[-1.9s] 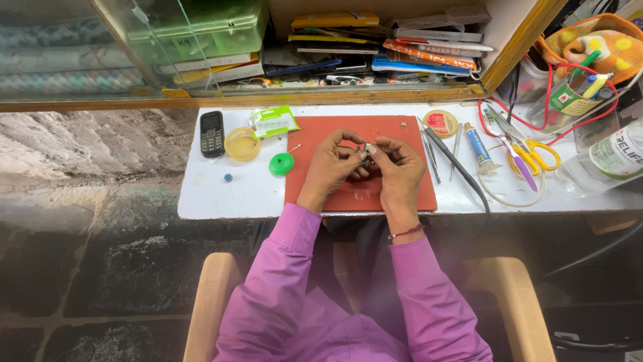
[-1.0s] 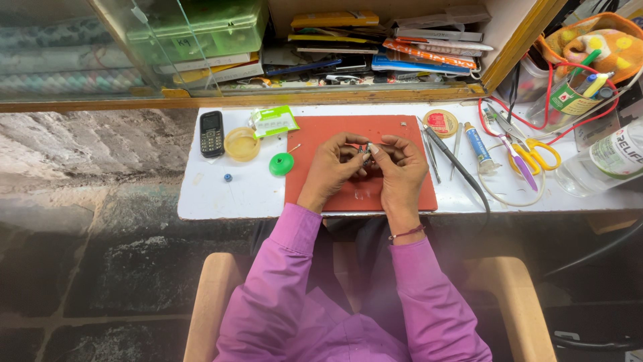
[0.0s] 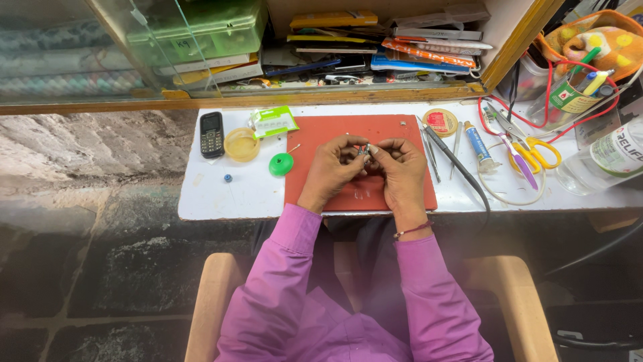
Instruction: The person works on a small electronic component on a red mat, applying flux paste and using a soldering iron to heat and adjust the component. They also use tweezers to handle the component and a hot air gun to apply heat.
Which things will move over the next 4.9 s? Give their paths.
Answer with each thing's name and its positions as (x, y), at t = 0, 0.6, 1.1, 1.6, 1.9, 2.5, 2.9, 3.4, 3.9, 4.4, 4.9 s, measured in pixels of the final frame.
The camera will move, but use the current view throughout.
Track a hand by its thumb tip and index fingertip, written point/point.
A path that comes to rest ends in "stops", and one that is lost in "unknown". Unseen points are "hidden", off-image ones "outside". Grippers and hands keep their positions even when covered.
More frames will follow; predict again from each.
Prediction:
small circuit board: (366, 153) (366, 151) (366, 150) (361, 149) (365, 153) (364, 155) (353, 140) (357, 144) stops
left hand: (366, 157)/(367, 143) (364, 155)/(366, 142) (363, 153)/(364, 137) (357, 149)/(360, 139) (367, 154)/(369, 140) (360, 149)/(363, 144) (348, 135)/(351, 135) (353, 139)/(351, 143) stops
right hand: (374, 147)/(380, 144) (379, 148)/(382, 143) (380, 148)/(382, 144) (381, 149)/(381, 141) (376, 147)/(381, 138) (383, 147)/(388, 140) (375, 151)/(378, 144) (369, 153)/(373, 146) (367, 155)/(367, 149) stops

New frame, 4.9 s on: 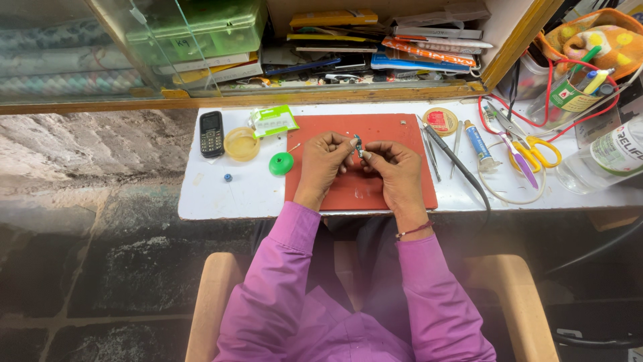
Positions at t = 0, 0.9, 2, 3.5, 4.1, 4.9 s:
small circuit board: (359, 147) (360, 148) (365, 151) stops
left hand: (354, 140)/(352, 146) (357, 140)/(354, 144) (359, 143)/(359, 141) stops
right hand: (368, 154)/(368, 147) (370, 154)/(369, 150) (369, 158)/(369, 150) (390, 154)/(374, 153) stops

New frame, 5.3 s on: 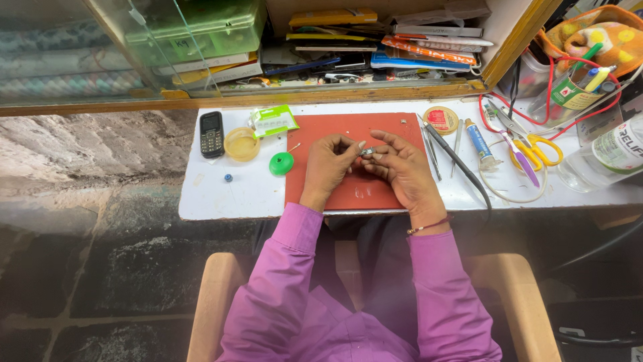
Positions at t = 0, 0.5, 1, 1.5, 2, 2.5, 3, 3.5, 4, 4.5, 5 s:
small circuit board: (366, 152) (367, 152) (366, 150) (363, 142) (354, 144) (357, 146) (357, 149) stops
left hand: (362, 144)/(358, 151) (363, 145)/(360, 151) (360, 141)/(360, 149) (352, 139)/(355, 139) (352, 143)/(351, 130) (354, 142)/(356, 133) stops
right hand: (378, 155)/(373, 133) (372, 155)/(374, 136) (375, 155)/(374, 146) (380, 154)/(380, 146) (380, 154)/(380, 146) (381, 154)/(382, 147) (380, 155)/(381, 147) (381, 155)/(381, 147) (381, 154)/(382, 147) (380, 155)/(380, 148) (372, 157)/(373, 147)

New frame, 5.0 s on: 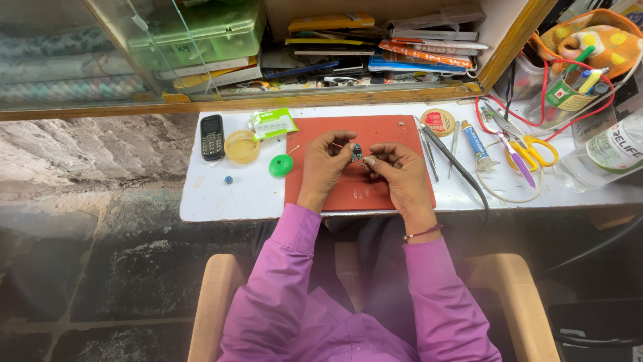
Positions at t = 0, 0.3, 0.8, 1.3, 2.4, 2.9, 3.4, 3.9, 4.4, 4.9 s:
small circuit board: (358, 153) (360, 153) (361, 152) (360, 152) (362, 156) (362, 156) (362, 162) (365, 167) (360, 165) (360, 162)
left hand: (353, 145)/(354, 135) (353, 146)/(356, 135) (360, 150)/(360, 139) (360, 150)/(360, 141) (361, 152)/(363, 143) (361, 152)/(362, 144) (362, 155)/(364, 147) (364, 161)/(367, 157) (361, 162)/(365, 158) (351, 161)/(353, 149)
right hand: (371, 159)/(372, 149) (370, 161)/(372, 150) (371, 159)/(375, 147) (371, 159)/(379, 139) (368, 164)/(374, 137) (369, 165)/(374, 140) (390, 154)/(394, 142) (386, 167)/(387, 159) (376, 171)/(379, 154) (374, 174)/(379, 144)

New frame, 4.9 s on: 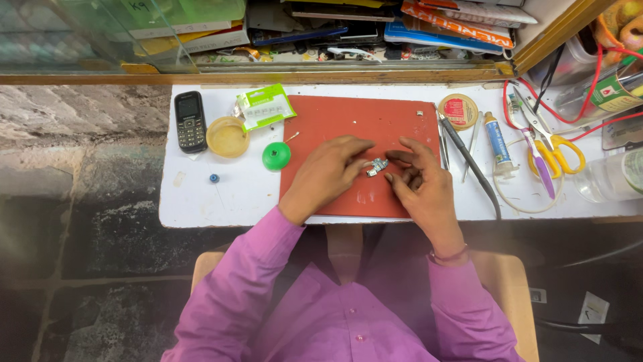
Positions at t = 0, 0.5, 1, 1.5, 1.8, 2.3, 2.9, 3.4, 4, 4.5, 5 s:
small circuit board: (377, 166) (377, 166) (377, 166) (378, 166) (377, 178) (374, 180) (372, 179) (382, 181) (370, 157) (364, 158) (365, 159)
left hand: (366, 162)/(368, 145) (315, 206)/(301, 190) (326, 213)/(316, 201) (361, 185)/(361, 163) (357, 194)/(356, 177) (355, 186)/(356, 175) (364, 190)/(362, 176) (379, 179)/(382, 157) (370, 161)/(368, 152) (361, 153)/(357, 150) (362, 156)/(358, 156)
right hand: (390, 175)/(402, 139) (422, 172)/(428, 162) (394, 179)/(396, 166) (388, 169)/(382, 153) (387, 184)/(387, 170) (376, 187)/(377, 177) (378, 185)/(376, 176) (412, 172)/(416, 169) (415, 165)/(417, 162) (384, 169)/(380, 160) (378, 168)/(380, 147)

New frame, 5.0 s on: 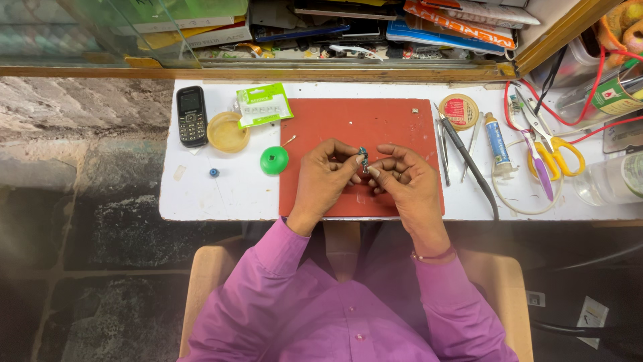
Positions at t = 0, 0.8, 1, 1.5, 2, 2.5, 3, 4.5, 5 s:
right hand: (376, 170)/(379, 149) (375, 166)/(386, 147) (376, 165)/(386, 149) (374, 165)/(383, 150) (376, 164)/(386, 149) (373, 164)/(383, 150) (375, 166)/(382, 156) (378, 177)/(379, 161) (393, 182)/(395, 169)

